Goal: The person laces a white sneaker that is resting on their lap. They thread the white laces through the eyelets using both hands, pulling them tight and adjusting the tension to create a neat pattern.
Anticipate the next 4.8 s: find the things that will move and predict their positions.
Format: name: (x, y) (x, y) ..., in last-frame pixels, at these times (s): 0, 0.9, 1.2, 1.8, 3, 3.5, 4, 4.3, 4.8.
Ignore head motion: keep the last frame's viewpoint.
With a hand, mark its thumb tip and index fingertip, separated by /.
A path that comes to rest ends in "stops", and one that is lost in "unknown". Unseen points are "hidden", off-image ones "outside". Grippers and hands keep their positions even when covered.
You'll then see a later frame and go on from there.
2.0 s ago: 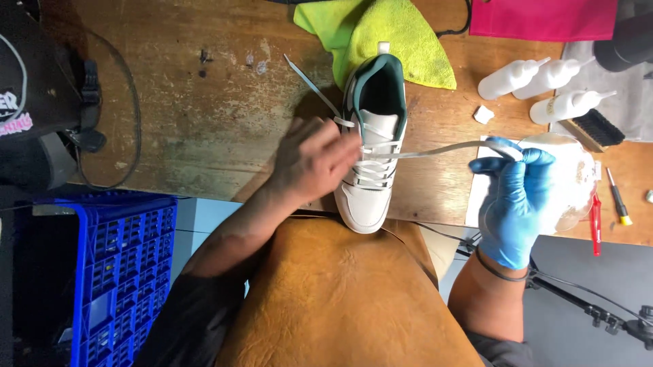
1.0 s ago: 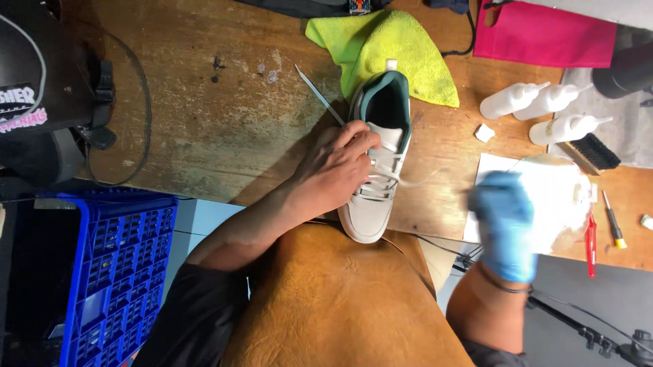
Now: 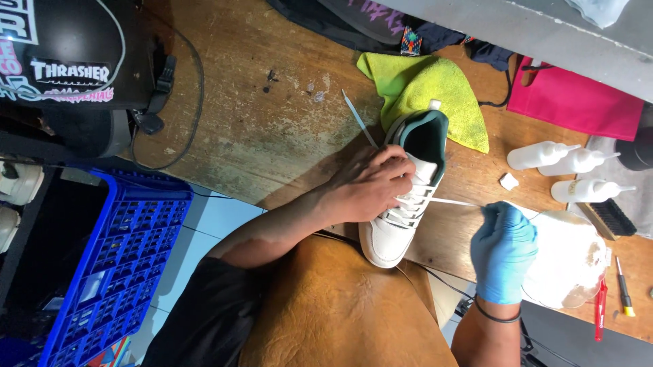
white shoelace: (437, 200) (426, 204) (426, 214) (417, 210) (347, 195) (403, 200) (411, 199) (412, 198) (416, 197)
left hand: (393, 196)/(397, 191) (407, 190)/(404, 193) (406, 191)/(402, 195) (407, 253)/(406, 251) (296, 149)/(305, 140) (391, 180)/(396, 179) (392, 190)/(384, 199) (395, 193)/(387, 201) (402, 186)/(398, 192)
right hand: (493, 209)/(488, 214) (525, 236)/(517, 235) (497, 257)/(493, 260) (496, 271)/(496, 270) (423, 234)/(416, 224) (428, 221)/(428, 209) (432, 212)/(430, 199) stops

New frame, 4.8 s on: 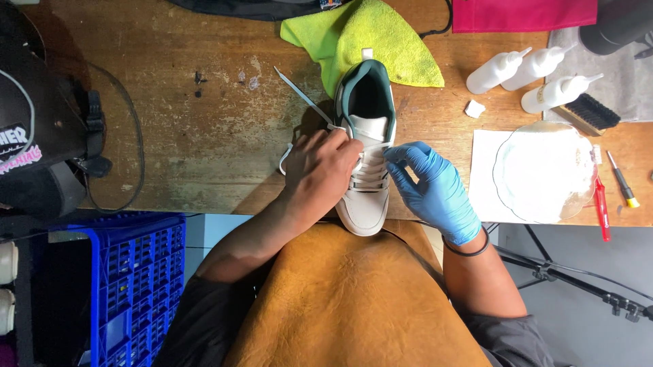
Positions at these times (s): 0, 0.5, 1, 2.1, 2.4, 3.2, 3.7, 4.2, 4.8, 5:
white shoelace: (371, 157) (373, 160) (374, 160) (375, 151) (372, 164) (381, 152) (408, 163) (374, 159) (397, 154) (397, 154)
left hand: (354, 150)/(351, 158) (360, 153)/(358, 157) (359, 154)/(365, 156) (379, 163)/(384, 154) (360, 151)/(358, 155) (352, 147)/(365, 144) (341, 147)/(359, 140) (355, 159)/(360, 147) stops
right hand: (391, 164)/(386, 157) (388, 158)/(383, 152) (389, 155)/(386, 153) (384, 186)/(383, 169) (388, 162)/(387, 156) (427, 144)/(424, 141) (627, 164)/(622, 191) (390, 165)/(399, 154) (467, 140)/(454, 152) (453, 140)/(441, 154)

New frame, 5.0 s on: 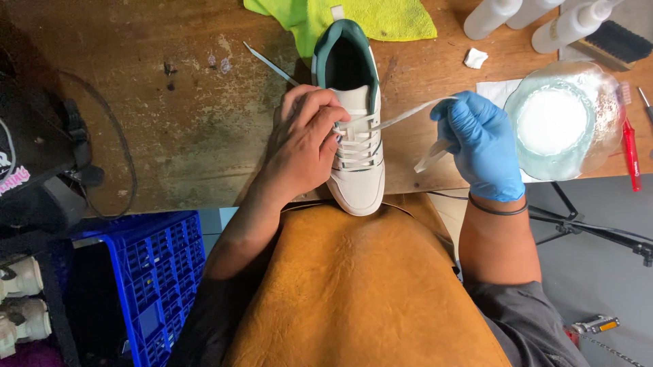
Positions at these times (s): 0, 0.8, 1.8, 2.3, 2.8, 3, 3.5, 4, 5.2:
white shoelace: (388, 122) (379, 110) (387, 116) (383, 117) (372, 117) (378, 119) (386, 117) stops
left hand: (337, 133)/(345, 119) (336, 138)/(344, 121) (338, 127)/(344, 123) (359, 126)/(362, 128) (348, 116)/(354, 116) (355, 120)/(358, 119) (363, 118)/(362, 116) (360, 120)/(360, 117) (370, 121)/(367, 117)
right hand: (450, 98)/(438, 116) (444, 57)/(443, 62) (449, 100)/(451, 81) (384, 125)/(386, 104) (401, 119)/(403, 110) (391, 126)/(393, 118) (400, 126)/(403, 120) (403, 121)/(403, 118) (400, 126)/(404, 120)

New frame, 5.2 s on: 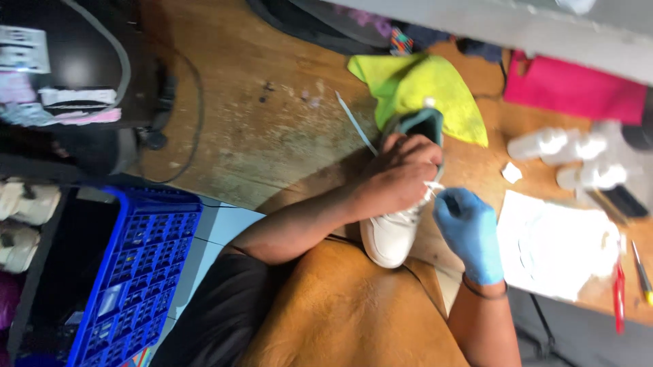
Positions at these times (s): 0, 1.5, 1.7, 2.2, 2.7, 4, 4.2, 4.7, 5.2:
white shoelace: (431, 188) (419, 198) (418, 197) (414, 195) (411, 198) (427, 186) (413, 198) (416, 194) (354, 156)
left hand: (423, 187)/(422, 182) (412, 178)/(418, 186) (414, 177)/(418, 182) (423, 177)/(419, 181) (421, 184)/(414, 183) (428, 176)/(419, 178) (426, 178)/(421, 179) (421, 165)/(416, 171) (208, 99)/(201, 98)
right hand: (438, 201)/(443, 198) (428, 191)/(432, 190) (429, 191)/(431, 193) (431, 195)/(432, 190) (425, 191)/(427, 191) (433, 197)/(437, 195) (440, 197)/(440, 193) (444, 185)/(440, 190) (438, 186)/(435, 188)

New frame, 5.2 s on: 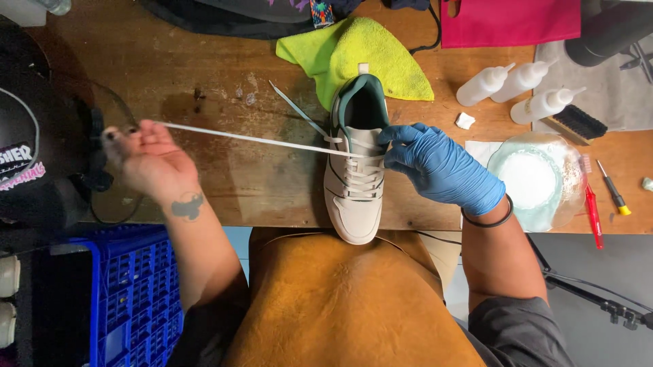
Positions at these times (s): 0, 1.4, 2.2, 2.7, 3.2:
white shoelace: (306, 147) (341, 159) (346, 156) (317, 156) (309, 154)
left hand: (132, 130)/(122, 130) (303, 153)/(323, 162) (308, 155)/(315, 143) (201, 154)/(193, 119) (207, 161)/(191, 127)
right hand: (388, 160)/(387, 163) (397, 156)/(381, 155) (395, 154)/(378, 150) (390, 154)/(379, 142) (390, 155)/(375, 143)

